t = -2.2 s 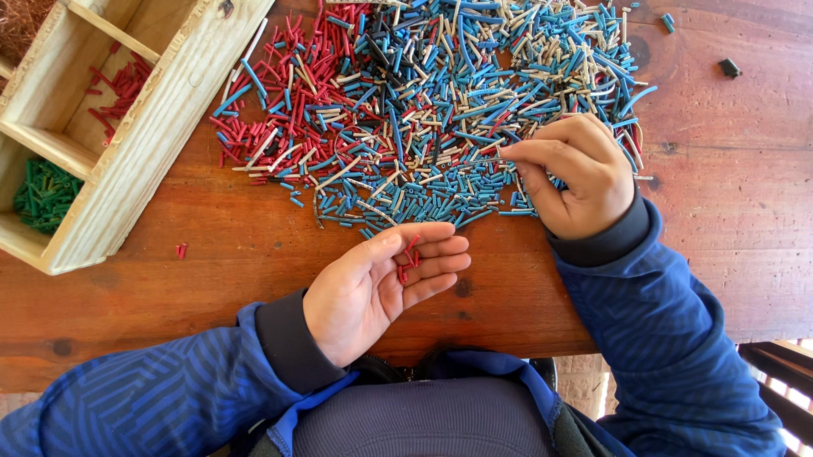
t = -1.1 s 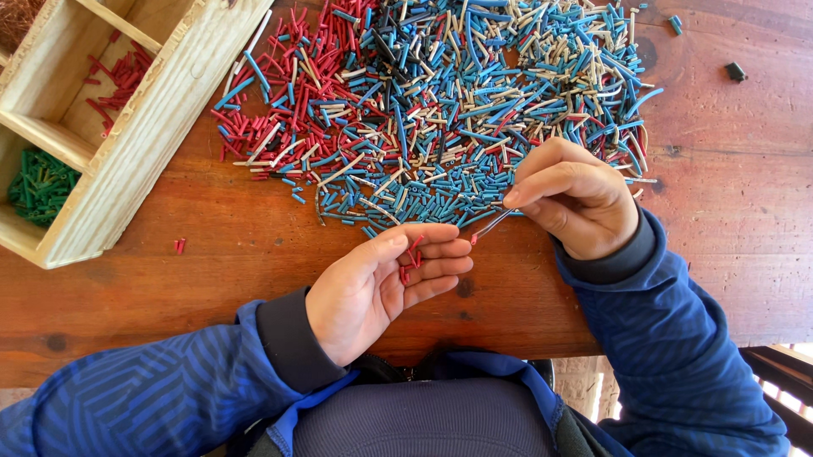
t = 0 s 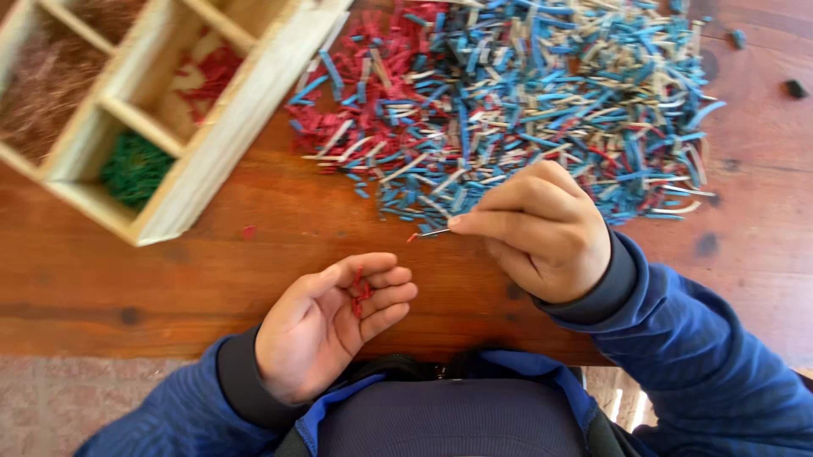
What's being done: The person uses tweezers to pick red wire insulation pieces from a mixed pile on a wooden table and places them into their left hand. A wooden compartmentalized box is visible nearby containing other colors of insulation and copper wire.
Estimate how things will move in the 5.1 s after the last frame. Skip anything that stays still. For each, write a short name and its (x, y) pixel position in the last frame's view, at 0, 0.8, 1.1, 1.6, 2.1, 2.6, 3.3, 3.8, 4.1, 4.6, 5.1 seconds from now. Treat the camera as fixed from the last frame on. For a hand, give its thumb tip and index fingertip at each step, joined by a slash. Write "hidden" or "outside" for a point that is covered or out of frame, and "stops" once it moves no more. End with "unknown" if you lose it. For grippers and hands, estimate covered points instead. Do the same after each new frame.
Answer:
metal tweezers: (440, 231) (247, 216) (457, 130) (559, 135) (552, 144) (550, 149) (570, 150) (567, 198) (540, 202) (547, 146) (557, 156)
handful of red insulation pieces: (360, 294) (291, 336) (352, 296) (463, 265) (479, 256) (475, 256) (471, 256) stops
short red insulation piece: (412, 237) (248, 226) stops
left hand: (340, 270)/(392, 261) (269, 313)/(330, 294) (335, 270)/(392, 258) (463, 231)/(510, 248) (480, 232)/(523, 240) (479, 234)/(520, 239) (476, 233)/(516, 237) (469, 221)/(517, 227) stops
right hand: (480, 224)/(454, 224) (273, 205)/(254, 204) (483, 122)/(467, 123) (578, 128)/(568, 128) (567, 141)/(562, 140) (562, 144)/(555, 143) (584, 141)/(578, 139) (593, 178)/(583, 178) (561, 190)/(549, 184) (570, 134)/(558, 142) (570, 141)/(561, 146)

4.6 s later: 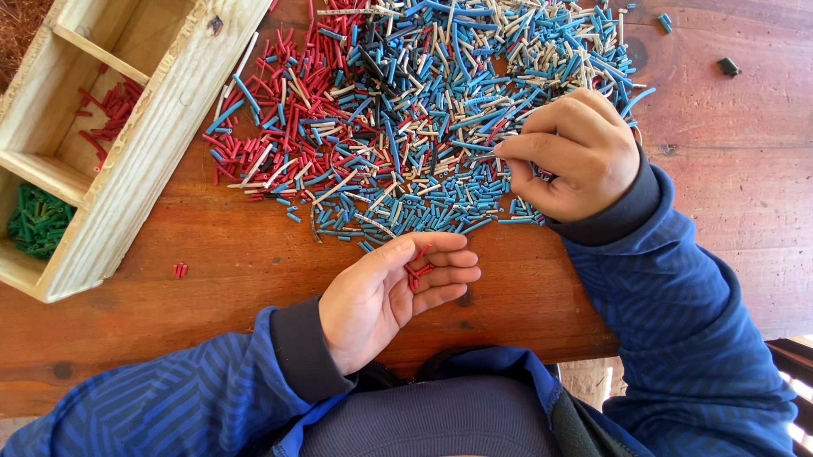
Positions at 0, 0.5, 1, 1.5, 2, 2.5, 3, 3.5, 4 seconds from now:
metal tweezers: (489, 156) (500, 166) (521, 231) (476, 222) (477, 161) (494, 192) (495, 229) (499, 197) (599, 141)
right hand: (511, 142)/(499, 151) (512, 149)/(502, 157) (545, 208)/(533, 207) (486, 204)/(477, 206) (497, 151)/(488, 156) (513, 178)/(506, 173) (516, 209)/(504, 208) (515, 182)/(509, 179) (590, 153)/(626, 123)

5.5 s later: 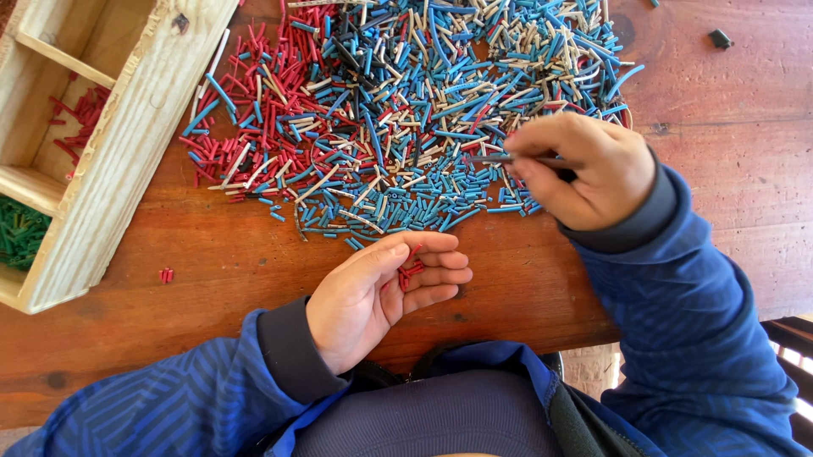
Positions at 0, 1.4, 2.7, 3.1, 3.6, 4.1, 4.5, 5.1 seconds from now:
metal tweezers: (518, 159) (506, 157) (513, 240) (522, 146) (506, 164) (505, 238) (610, 128) (543, 160)
right hand: (518, 159)/(514, 143) (527, 150)/(516, 161) (555, 226)/(541, 225) (535, 140)/(535, 137) (525, 155)/(531, 151) (552, 220)/(537, 215) (610, 133)/(634, 115) (554, 162)/(534, 146)

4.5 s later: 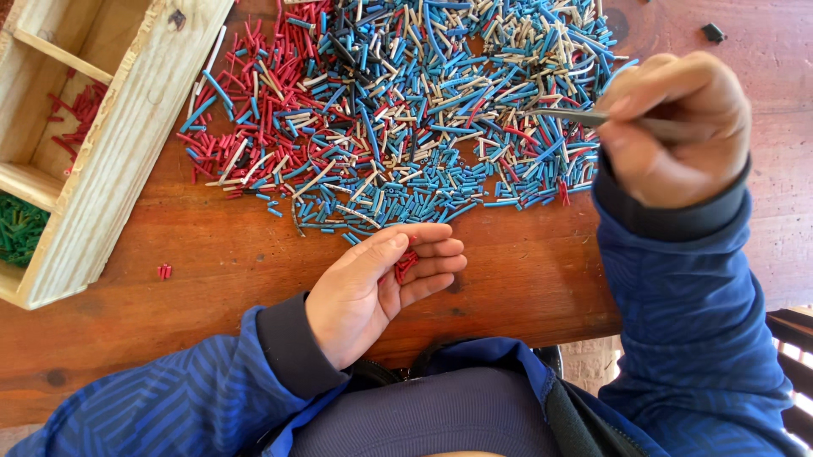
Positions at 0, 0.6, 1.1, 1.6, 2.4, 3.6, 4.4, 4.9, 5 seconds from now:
metal tweezers: (603, 121) (538, 154) (531, 175) (494, 236) (461, 201) (505, 113) (516, 116) (516, 110) (519, 106)
handful of red insulation pieces: (404, 263) (407, 264) (407, 265) (414, 261) (423, 289) (413, 264) stops
left hand: (405, 237)/(448, 233) (399, 234)/(452, 238) (398, 234)/(453, 238) (404, 233)/(459, 230) (424, 255)/(473, 268) (403, 235)/(455, 239) stops
right hand: (603, 126)/(627, 107) (549, 156)/(529, 140) (587, 175)/(552, 165) (527, 241)/(488, 234) (459, 206)/(443, 192) (539, 115)/(520, 113) (550, 109)/(531, 113) (549, 100)/(530, 105) (551, 97)/(532, 101)

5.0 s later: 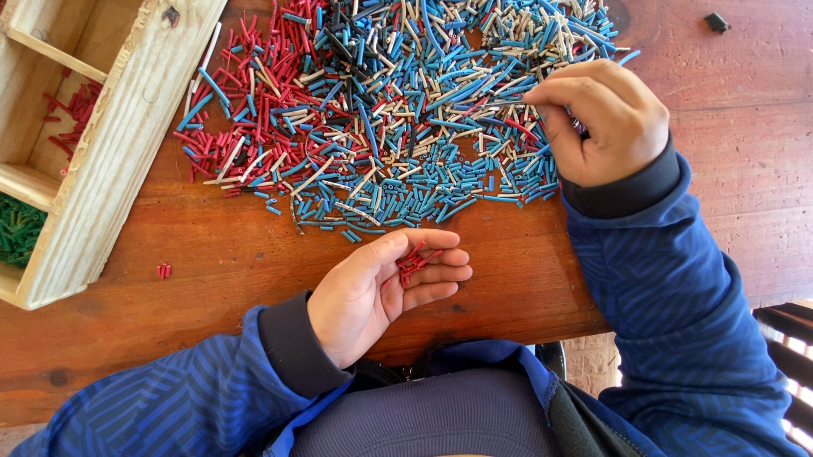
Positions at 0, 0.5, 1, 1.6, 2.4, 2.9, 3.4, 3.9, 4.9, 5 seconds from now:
metal tweezers: (516, 102) (487, 210) (545, 127) (505, 159) (513, 143) (514, 209) (478, 216) (514, 130) (458, 222) (487, 189)
left hand: (401, 236)/(454, 241) (394, 229)/(446, 222) (391, 231)/(444, 227) (396, 231)/(445, 232) (400, 238)/(448, 237) (393, 233)/(444, 232) (392, 232)/(441, 228) stops
right hand: (548, 91)/(529, 97) (509, 182)/(508, 189) (563, 129)/(545, 116) (525, 154)/(513, 151) (546, 144)/(523, 144) (543, 180)/(540, 182) (512, 193)/(501, 198) (544, 121)/(521, 124) (495, 197)/(469, 209) (509, 174)/(490, 179)

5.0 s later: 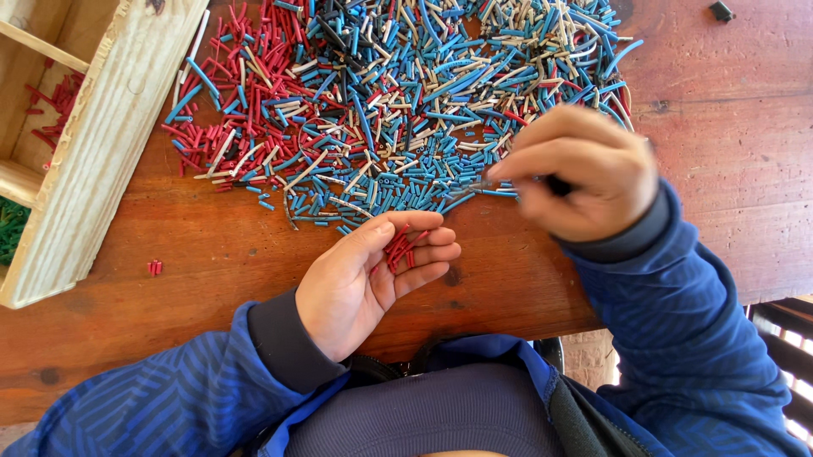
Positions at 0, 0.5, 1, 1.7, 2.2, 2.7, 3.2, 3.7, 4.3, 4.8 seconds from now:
metal tweezers: (488, 183) (523, 124) (526, 185) (467, 223) (526, 122) (522, 137) (475, 221) (595, 122) (567, 136) (551, 141)
right hand: (511, 168)/(492, 173) (559, 117)/(532, 117) (560, 155)/(549, 157) (502, 194)/(482, 201) (555, 109)/(536, 112) (538, 119)/(529, 128) (511, 193)/(490, 200) (615, 129)/(602, 102) (575, 120)/(564, 108) (557, 128)/(545, 110)

